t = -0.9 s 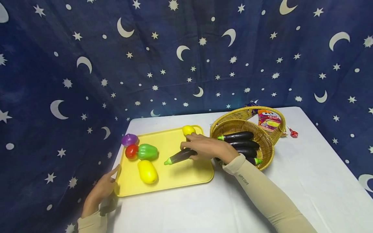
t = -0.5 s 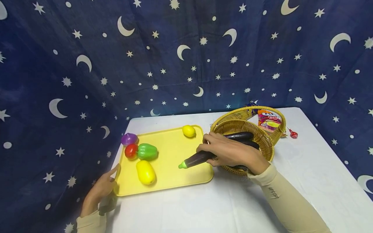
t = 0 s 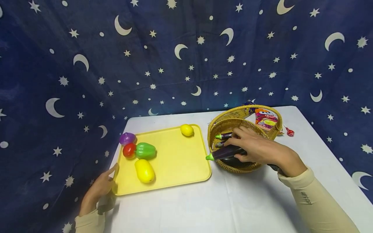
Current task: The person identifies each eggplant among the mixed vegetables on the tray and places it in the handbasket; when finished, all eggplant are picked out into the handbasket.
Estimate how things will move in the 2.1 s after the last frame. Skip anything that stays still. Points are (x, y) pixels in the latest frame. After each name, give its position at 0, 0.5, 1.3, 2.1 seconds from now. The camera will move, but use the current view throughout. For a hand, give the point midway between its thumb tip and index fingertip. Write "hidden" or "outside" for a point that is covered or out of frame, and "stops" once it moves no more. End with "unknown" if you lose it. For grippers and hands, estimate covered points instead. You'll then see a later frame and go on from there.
dark purple eggplant with green stem: (227, 152) (235, 139) (227, 128) (229, 131)
right hand: (232, 154) (242, 140) (231, 125) (234, 128)

